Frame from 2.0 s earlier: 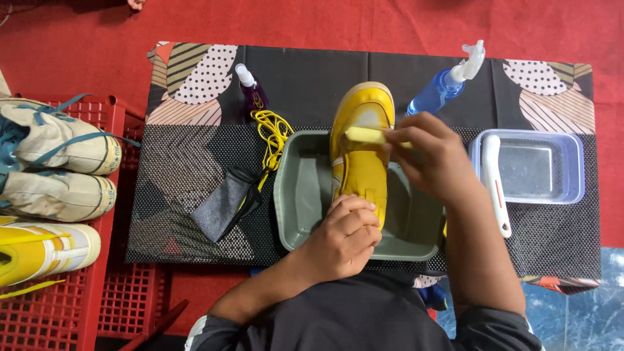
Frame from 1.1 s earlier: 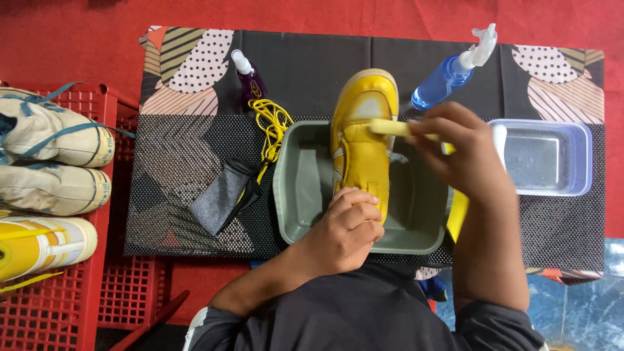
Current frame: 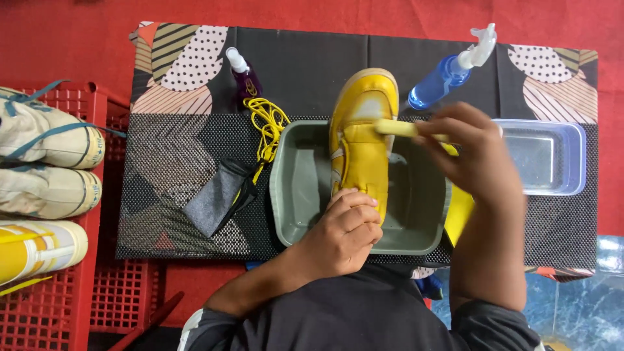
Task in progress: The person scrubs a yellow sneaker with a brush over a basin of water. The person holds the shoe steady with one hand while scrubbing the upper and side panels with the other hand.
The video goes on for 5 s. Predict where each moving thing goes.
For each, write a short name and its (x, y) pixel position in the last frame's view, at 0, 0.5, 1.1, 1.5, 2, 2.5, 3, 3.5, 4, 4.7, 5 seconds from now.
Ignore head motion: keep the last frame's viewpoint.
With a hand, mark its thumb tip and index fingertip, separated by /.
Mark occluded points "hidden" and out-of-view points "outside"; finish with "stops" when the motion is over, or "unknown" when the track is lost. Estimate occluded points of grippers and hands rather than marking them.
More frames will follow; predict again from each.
small pale yellow scrub brush: (409, 130) (420, 131) (398, 130) (419, 131) (422, 135) (415, 135) (407, 137) (384, 149) (394, 149) (390, 151) (392, 160)
right hand: (419, 140)/(420, 128) (433, 141)/(434, 131) (408, 142)/(410, 129) (429, 141)/(434, 131) (433, 144)/(436, 135) (427, 148)/(429, 136) (424, 157)/(421, 144) (397, 168)/(390, 148) (406, 162)/(403, 146) (403, 167)/(398, 149) (407, 172)/(400, 155)

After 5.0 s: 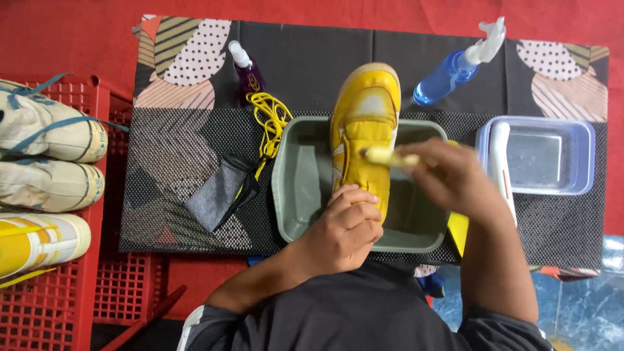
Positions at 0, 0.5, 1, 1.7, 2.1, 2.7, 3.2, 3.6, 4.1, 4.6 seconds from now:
small pale yellow scrub brush: (396, 158) (402, 153) (391, 139) (376, 161) (563, 171) (539, 177) (523, 174) (538, 188) (537, 189) (548, 193)
right hand: (411, 170)/(404, 153) (415, 164)/(408, 148) (407, 154)/(399, 135) (398, 177)/(378, 153) (559, 189)/(574, 177) (540, 199)/(549, 190) (524, 188)/(530, 176) (538, 206)/(546, 194) (533, 205)/(545, 193) (539, 210)/(556, 199)

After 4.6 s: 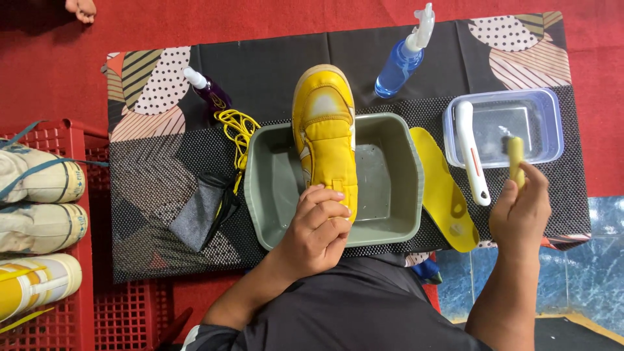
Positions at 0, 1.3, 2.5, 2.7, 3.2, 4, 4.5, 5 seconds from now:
small pale yellow scrub brush: (517, 164) (521, 160) (445, 156) (360, 141) (341, 152) (347, 157) (329, 146) (319, 150)
unlaced yellow sneaker: (327, 142) (325, 143) (323, 143) (322, 143) (320, 141) stops
left hand: (346, 228)/(346, 230) (344, 231)/(343, 231) (344, 234)/(344, 231) (344, 232)/(345, 229) (344, 229)/(344, 226) (347, 235)/(350, 231) (349, 237)/(363, 219) (348, 232)/(352, 225)
right hand: (511, 182)/(524, 168) (516, 174)/(528, 165) (448, 172)/(454, 152) (379, 157)/(365, 132) (373, 155)/(342, 134) (377, 154)/(364, 142) (362, 151)/(334, 126) (349, 145)/(323, 126)

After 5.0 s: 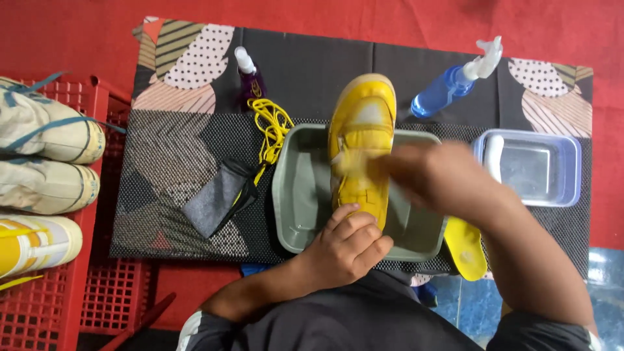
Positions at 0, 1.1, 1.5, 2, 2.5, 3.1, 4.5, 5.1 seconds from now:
small pale yellow scrub brush: (369, 163) (388, 182) (398, 185) (402, 182) (398, 163) (391, 164) (389, 157) (386, 146)
left hand: (379, 248)/(385, 242) (369, 252)/(382, 240) (377, 255)/(385, 241) (378, 256)/(381, 237) (372, 258)/(375, 239) (360, 243)/(370, 237) (361, 246)/(364, 237) (363, 241)/(366, 237)
right hand: (399, 163)/(379, 140) (415, 176)/(413, 166) (411, 199)/(398, 186) (405, 193)/(399, 179) (395, 185)/(408, 176) (393, 159)/(411, 156) (382, 184)/(393, 172) (388, 144)/(416, 147)

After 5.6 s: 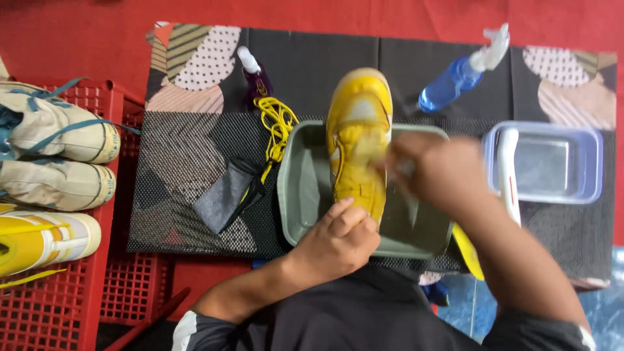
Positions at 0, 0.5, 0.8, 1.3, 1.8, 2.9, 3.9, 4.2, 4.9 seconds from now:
small pale yellow scrub brush: (384, 151) (368, 163) (375, 153) (378, 156) (388, 160) (386, 128) (363, 166) (362, 180) (391, 146)
right hand: (389, 142)/(416, 145) (370, 168)/(393, 156) (369, 174)/(392, 164) (373, 177)/(388, 162) (389, 182)/(398, 166) (386, 141)/(412, 138) (379, 150)/(389, 146) (384, 167)/(396, 162) (394, 143)/(424, 138)

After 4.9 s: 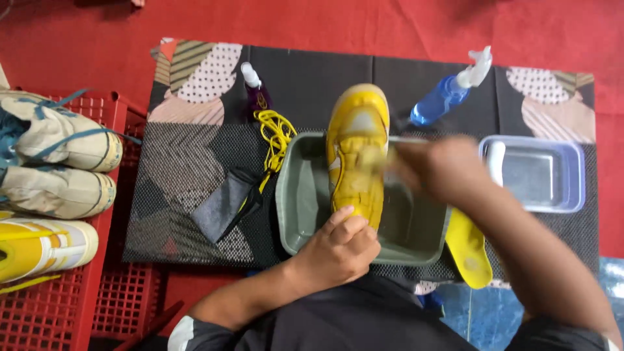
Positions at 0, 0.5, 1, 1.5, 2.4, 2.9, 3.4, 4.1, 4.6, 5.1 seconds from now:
small pale yellow scrub brush: (386, 159) (397, 175) (389, 174) (377, 166) (365, 139) (386, 149) (395, 151) (404, 190) (416, 192) (413, 217)
left hand: (368, 254)/(371, 245) (369, 257)/(373, 245) (369, 254)/(370, 247) (369, 255)/(371, 247) (370, 244)/(368, 247) (370, 249)/(369, 245) (370, 251)/(370, 244) (372, 250)/(374, 246) (355, 250)/(352, 220) (356, 250)/(343, 222)
right hand: (389, 156)/(417, 152) (395, 175)/(409, 171) (393, 168)/(400, 159) (379, 169)/(402, 168) (367, 146)/(390, 145) (387, 157)/(416, 156) (389, 171)/(412, 168) (404, 215)/(406, 202) (415, 206)/(424, 181) (406, 237)/(414, 212)

